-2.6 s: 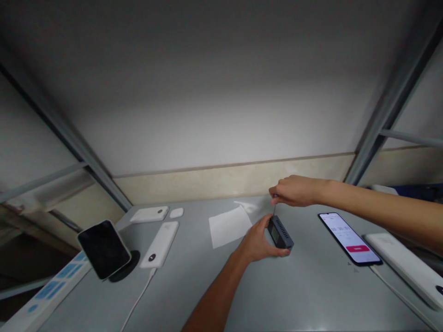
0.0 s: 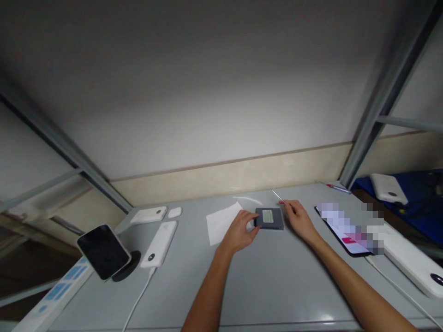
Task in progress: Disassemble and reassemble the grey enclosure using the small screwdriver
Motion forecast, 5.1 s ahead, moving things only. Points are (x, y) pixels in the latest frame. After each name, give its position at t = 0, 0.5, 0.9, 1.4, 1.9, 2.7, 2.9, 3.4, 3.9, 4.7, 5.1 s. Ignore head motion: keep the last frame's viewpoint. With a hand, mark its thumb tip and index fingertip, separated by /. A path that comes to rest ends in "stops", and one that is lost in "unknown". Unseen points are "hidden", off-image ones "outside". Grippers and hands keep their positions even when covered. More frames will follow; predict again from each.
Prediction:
grey enclosure: (269, 219) (271, 219) (270, 216) (269, 220) (271, 224) (272, 226) stops
small screwdriver: (282, 200) (290, 200) (291, 201) (272, 193) (276, 200) (275, 202) (275, 202) (275, 202) (274, 203) (268, 206) (269, 208)
left hand: (259, 229)/(262, 218) (267, 233)/(266, 225) (261, 220)/(263, 217) (269, 227)/(267, 216) (273, 230)/(270, 219) (277, 231)/(275, 220) (277, 231)/(275, 220) (277, 231)/(274, 219) (277, 232)/(276, 220) (279, 233)/(279, 220) (279, 232)/(279, 226)
right hand: (284, 203)/(279, 204) (289, 202)/(289, 200) (294, 198)/(291, 200) (271, 191)/(273, 181) (279, 196)/(279, 191) (275, 201)/(275, 194) (275, 201)/(276, 194) (276, 199)/(276, 193) (275, 200)/(275, 194) (270, 203)/(266, 196) (267, 206)/(264, 199)

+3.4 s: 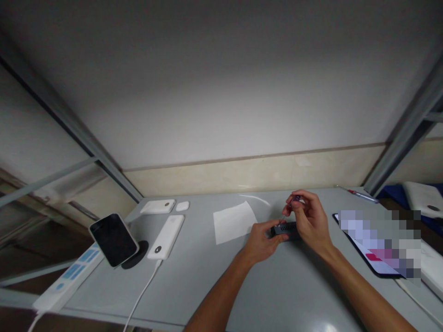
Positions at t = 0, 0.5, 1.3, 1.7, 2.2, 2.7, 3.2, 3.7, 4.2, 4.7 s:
small screwdriver: (291, 206) (290, 207) (283, 209) (284, 212) (287, 208) (291, 209) (286, 211) (287, 210) (283, 213) (284, 214)
left hand: (289, 236)/(287, 223) (290, 238)/(288, 224) (291, 239)/(292, 225) (292, 238)/(292, 231) (291, 238)/(290, 232) (293, 237)/(293, 227) (293, 238)/(293, 230) stops
right hand: (292, 203)/(293, 196) (291, 204)/(292, 197) (285, 206)/(281, 198) (281, 210)/(278, 201) (287, 207)/(282, 202) (291, 203)/(283, 201) (287, 203)/(278, 202) (288, 202)/(279, 201) (286, 204)/(278, 205) (286, 203)/(279, 205)

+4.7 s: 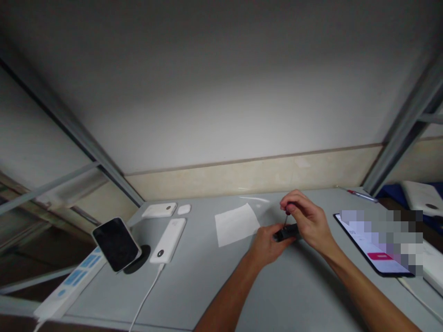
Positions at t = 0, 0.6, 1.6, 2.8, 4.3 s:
grey enclosure: (287, 232) (288, 234) (286, 231) (276, 213) (279, 226)
small screwdriver: (287, 214) (290, 210) (290, 209) (291, 207) (307, 226)
left hand: (296, 239)/(294, 233) (296, 239)/(294, 233) (295, 238)/(292, 236) (267, 211)/(270, 208) (271, 220)/(269, 208)
right hand: (288, 203)/(281, 206) (293, 200)/(284, 203) (292, 201)/(285, 210) (278, 216)/(275, 199) (304, 237)/(306, 237)

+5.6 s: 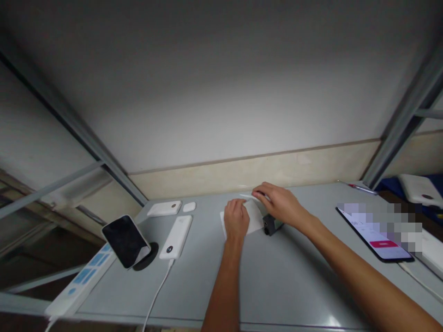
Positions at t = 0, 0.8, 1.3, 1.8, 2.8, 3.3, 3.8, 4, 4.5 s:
grey enclosure: (273, 223) (294, 217) (291, 220) (290, 224) stops
small screwdriver: (257, 195) (310, 187) (297, 193) (293, 200) (296, 200) (294, 199) (294, 198) (296, 199) (298, 196)
left hand: (242, 207)/(248, 203) (292, 225)/(291, 212) (294, 223)/(294, 215) (295, 226)/(299, 225) (294, 225)/(298, 222) (295, 226)/(300, 222) (295, 226)/(301, 221) (295, 226)/(300, 218) (294, 224)/(296, 214)
right hand: (255, 194)/(254, 196) (314, 178)/(307, 179) (299, 188)/(291, 190) (291, 195)/(286, 199) (296, 190)/(290, 198) (297, 189)/(288, 194) (297, 191)/(289, 196) (296, 190)/(290, 199) (300, 189)/(289, 190)

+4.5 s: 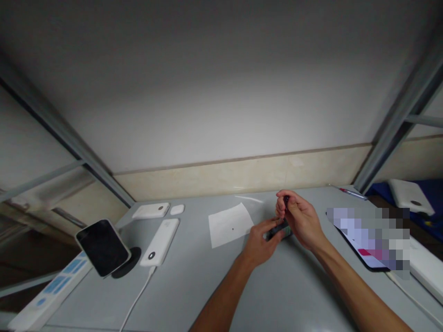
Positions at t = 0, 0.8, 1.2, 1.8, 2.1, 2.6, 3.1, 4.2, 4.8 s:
grey enclosure: (278, 231) (282, 229) (282, 229) (282, 229) (283, 224) (287, 226) (283, 230) stops
small screwdriver: (286, 205) (301, 203) (298, 206) (312, 201) (312, 192) (305, 194) (302, 195) (292, 202) (296, 203)
left hand: (283, 232)/(286, 222) (235, 208)/(236, 209) (221, 227)/(225, 220) (229, 225)/(240, 231) (294, 228)/(291, 210) (289, 230)/(295, 224) (290, 234)/(292, 225) (289, 228)/(288, 226) (289, 229)/(288, 227)
right hand: (288, 197)/(277, 197) (311, 184)/(306, 182) (306, 187)/(302, 184) (322, 182)/(316, 179) (316, 183)/(313, 176) (308, 185)/(303, 177) (306, 186)/(298, 181) (294, 198)/(286, 206) (298, 192)/(291, 199)

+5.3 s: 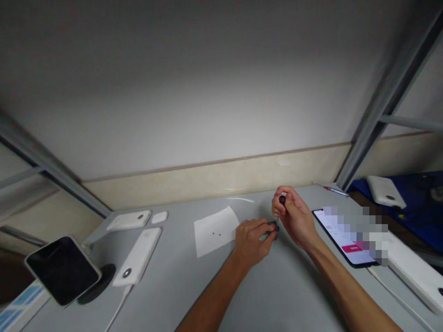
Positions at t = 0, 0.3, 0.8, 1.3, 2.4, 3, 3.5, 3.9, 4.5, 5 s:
right hand: (286, 192)/(277, 196) (285, 194)/(278, 203) (285, 194)/(274, 198) (285, 192)/(273, 196) (297, 189)/(290, 212) (298, 186)/(294, 209) (299, 186)/(294, 207) (285, 193)/(274, 197) (281, 196)/(274, 201) (283, 196)/(279, 203)

